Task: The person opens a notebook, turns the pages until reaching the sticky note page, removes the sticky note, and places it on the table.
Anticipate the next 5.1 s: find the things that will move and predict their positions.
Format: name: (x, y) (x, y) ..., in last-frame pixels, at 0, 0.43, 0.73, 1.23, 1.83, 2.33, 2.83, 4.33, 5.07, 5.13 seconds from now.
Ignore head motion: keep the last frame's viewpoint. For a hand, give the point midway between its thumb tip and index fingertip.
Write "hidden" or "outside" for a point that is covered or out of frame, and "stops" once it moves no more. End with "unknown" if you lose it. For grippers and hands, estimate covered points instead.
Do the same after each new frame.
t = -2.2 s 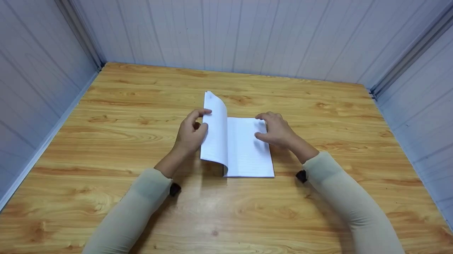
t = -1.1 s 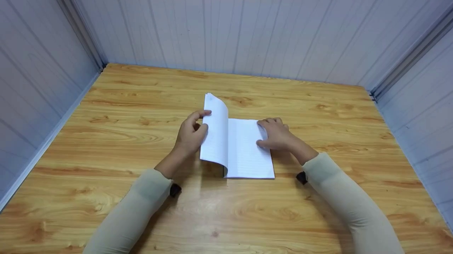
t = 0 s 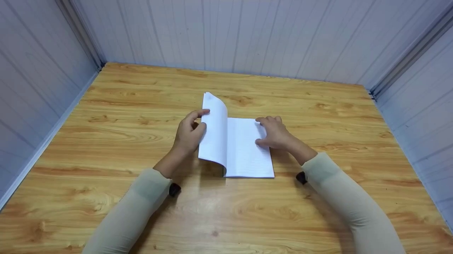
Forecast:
right hand: (253, 130) (253, 130) (252, 128) (258, 121) (264, 116) (262, 117) (246, 123) (225, 137) (242, 130) (243, 130)

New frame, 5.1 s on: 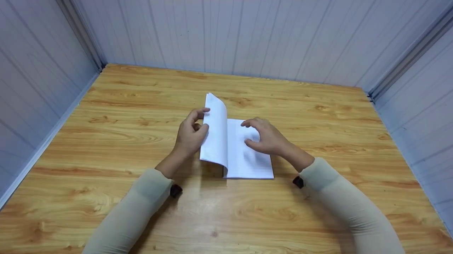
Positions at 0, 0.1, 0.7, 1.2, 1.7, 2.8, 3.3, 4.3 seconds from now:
right hand: (241, 132) (243, 131) (252, 129) (254, 129) (253, 129) (263, 116) (257, 123) (240, 133)

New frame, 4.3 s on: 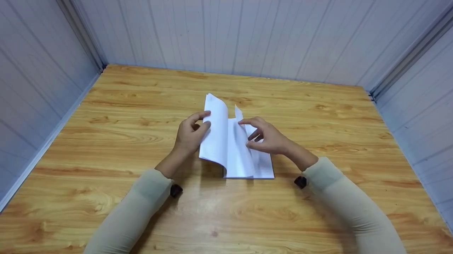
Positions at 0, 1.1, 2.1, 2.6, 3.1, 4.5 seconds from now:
right hand: (240, 132) (228, 136) (231, 133) (246, 128) (253, 127) (254, 130)

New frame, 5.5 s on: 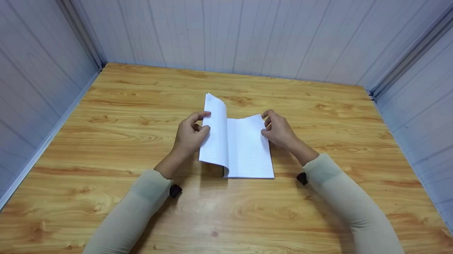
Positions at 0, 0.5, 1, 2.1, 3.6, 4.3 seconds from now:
right hand: (260, 123) (258, 123) (255, 121) (245, 129) (225, 140) (236, 132)

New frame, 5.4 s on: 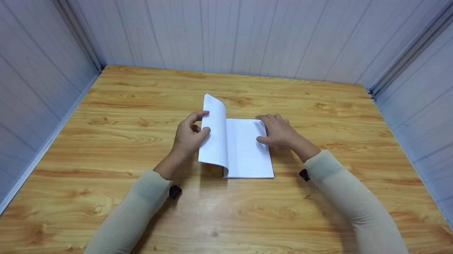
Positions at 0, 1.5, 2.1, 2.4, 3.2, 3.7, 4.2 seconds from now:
right hand: (254, 127) (252, 128) (250, 129) (252, 124) (259, 119) (257, 116) (248, 124)

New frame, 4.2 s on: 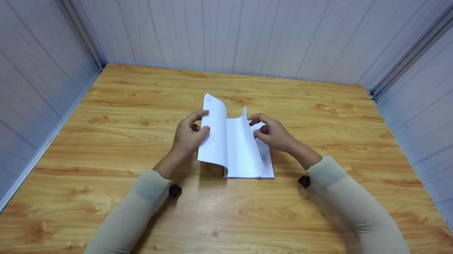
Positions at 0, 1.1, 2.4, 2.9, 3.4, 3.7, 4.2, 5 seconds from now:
right hand: (249, 124) (232, 131) (230, 137) (243, 129) (251, 126) stops

